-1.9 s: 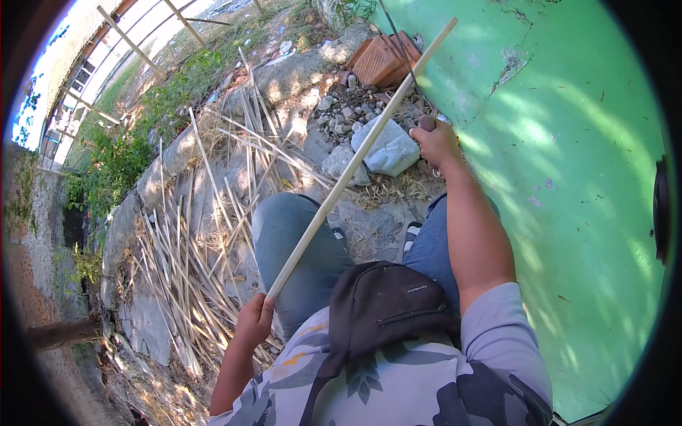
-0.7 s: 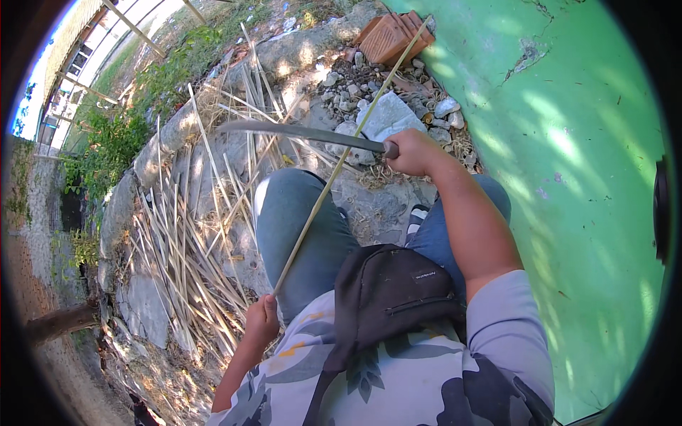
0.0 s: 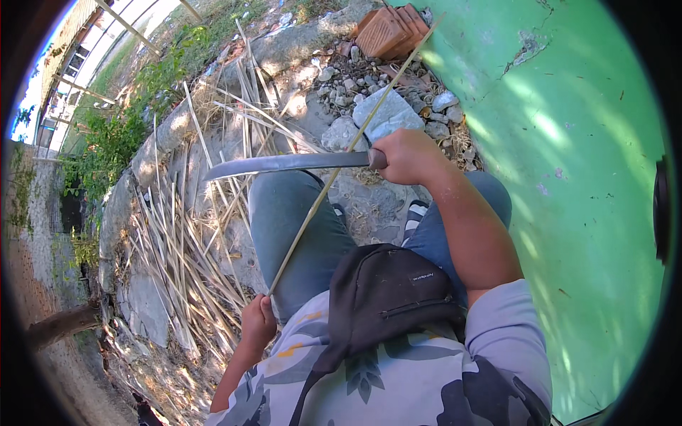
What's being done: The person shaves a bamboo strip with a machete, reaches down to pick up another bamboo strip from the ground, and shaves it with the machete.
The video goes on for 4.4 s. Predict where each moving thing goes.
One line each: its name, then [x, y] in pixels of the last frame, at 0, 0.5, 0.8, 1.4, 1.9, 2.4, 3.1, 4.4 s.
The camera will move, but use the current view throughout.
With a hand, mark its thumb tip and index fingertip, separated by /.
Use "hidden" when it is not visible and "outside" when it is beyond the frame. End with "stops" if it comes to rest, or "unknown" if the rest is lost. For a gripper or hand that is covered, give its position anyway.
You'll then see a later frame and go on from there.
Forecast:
long thin bamboo strip: [347, 153] [344, 160] [348, 159] [349, 149] [348, 148] [341, 147] stops
machete with wooden handle: [300, 161] [303, 155] [329, 106] [301, 168] [302, 155] [295, 154] [321, 99] [319, 118]
right hand: [388, 163]/[387, 156] [393, 163]/[386, 155] [398, 151]/[392, 142] [387, 164]/[387, 155] [389, 163]/[387, 155] [388, 163]/[382, 157] [393, 149]/[390, 143] [398, 150]/[393, 145]

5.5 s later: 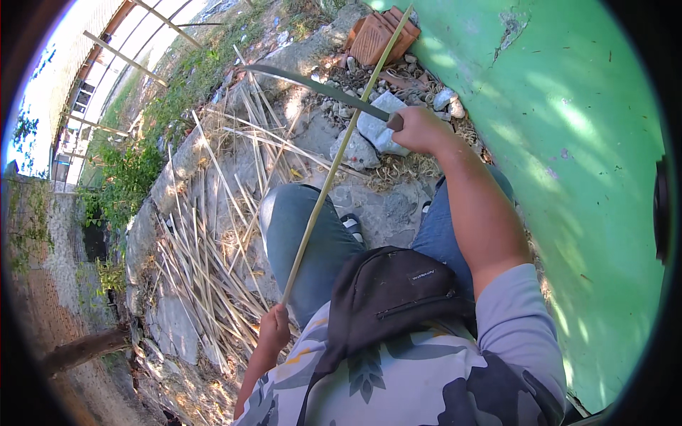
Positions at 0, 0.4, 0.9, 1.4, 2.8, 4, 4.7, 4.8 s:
machete with wooden handle: [328, 92] [321, 104] [325, 100] [337, 86] [309, 121] [297, 171] [289, 195] [293, 174]
right hand: [396, 136]/[391, 128] [390, 147]/[384, 143] [395, 142]/[389, 136] [398, 131]/[395, 124] [384, 140]/[389, 133] [377, 168]/[379, 165] [370, 175]/[371, 169] [376, 168]/[378, 163]

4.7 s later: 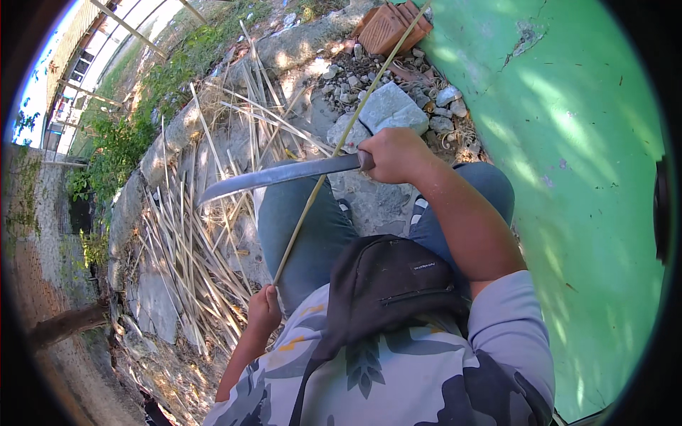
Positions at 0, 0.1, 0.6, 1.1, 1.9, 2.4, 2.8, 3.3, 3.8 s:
machete with wooden handle: [290, 171] [296, 150] [292, 165] [291, 180] [285, 187] [273, 195] [275, 199] [288, 143] [295, 132]
right hand: [375, 160]/[376, 154] [382, 154]/[384, 150] [376, 167]/[373, 163] [371, 170]/[369, 165] [363, 172]/[364, 167] [356, 176]/[357, 171] [357, 169]/[358, 164] [370, 155]/[372, 152] [377, 148]/[377, 143]

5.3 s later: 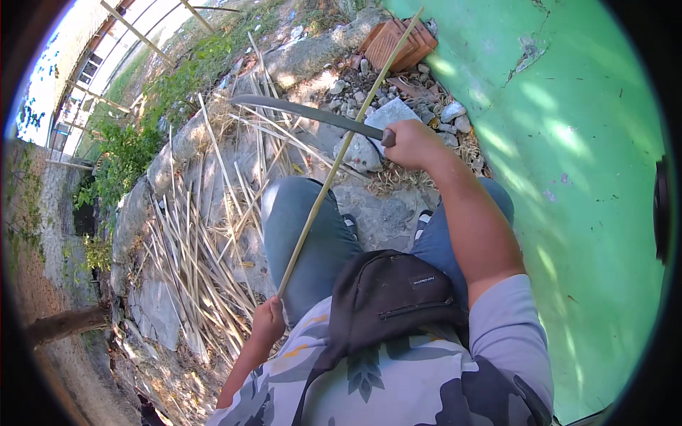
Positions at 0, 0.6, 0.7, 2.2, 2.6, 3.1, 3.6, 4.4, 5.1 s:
long thin bamboo strip: [342, 153] [346, 151] [346, 152] [348, 157] [348, 166] [346, 162] [343, 165] [348, 165] [348, 160]
machete with wooden handle: [318, 114] [296, 161] [295, 172] [321, 123] [330, 112] [313, 138] [303, 150] [319, 125] [305, 160]
right hand: [386, 156]/[384, 152] [382, 170]/[377, 166] [383, 171]/[378, 166] [393, 156]/[390, 153] [397, 154]/[393, 151] [394, 166]/[391, 162] [386, 170]/[386, 167] [392, 156]/[393, 152] [391, 158]/[395, 153]

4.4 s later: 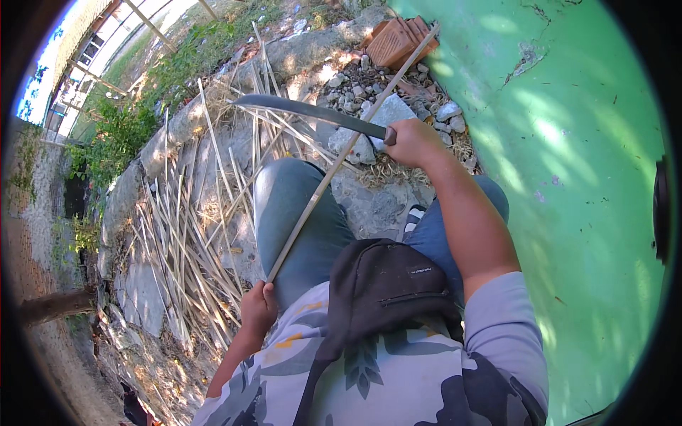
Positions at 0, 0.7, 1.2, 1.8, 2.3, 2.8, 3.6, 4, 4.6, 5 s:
long thin bamboo strip: [344, 153] [344, 149] [346, 145] [338, 143] [347, 154] [345, 149] [346, 150] [348, 148] [355, 141] [375, 138]
machete with wooden handle: [319, 112] [302, 145] [293, 177] [319, 99] [355, 70] [348, 78] [346, 80] [314, 133] [334, 107] [337, 148]
right hand: [388, 146]/[389, 143] [387, 148]/[391, 144] [380, 159]/[379, 154] [389, 144]/[389, 140] [406, 129]/[403, 124] [402, 133]/[401, 130] [408, 132]/[407, 128] [400, 143]/[403, 134] [416, 123]/[417, 118] [430, 144]/[428, 137]

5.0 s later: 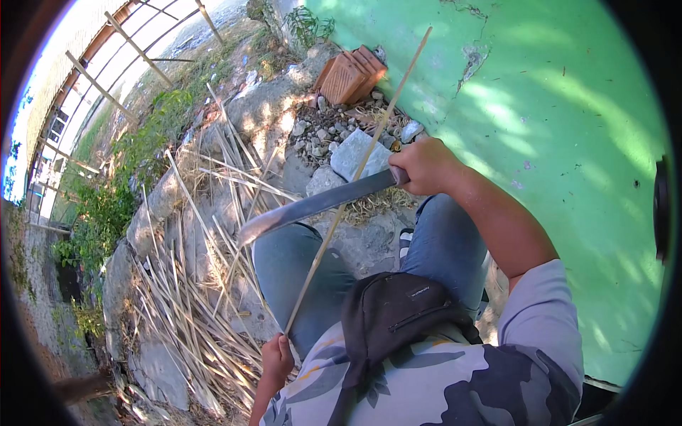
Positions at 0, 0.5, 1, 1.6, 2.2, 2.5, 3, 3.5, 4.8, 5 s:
long thin bamboo strip: [355, 179] [365, 184] [357, 184] [350, 183] [356, 185] [361, 187] [357, 186] [353, 184] [361, 200] [363, 197]
machete with wooden handle: [324, 200] [332, 159] [319, 199] [322, 179] [364, 96] [329, 204] [316, 211] [304, 242] [323, 225] [312, 226]
right hand: [408, 175]/[405, 169] [422, 163]/[422, 155] [400, 189]/[403, 182] [406, 177]/[405, 171] [423, 146]/[424, 142] [408, 171]/[407, 167] [395, 187]/[397, 181] [383, 210]/[381, 203] [398, 224]/[407, 201] [394, 237]/[404, 214]

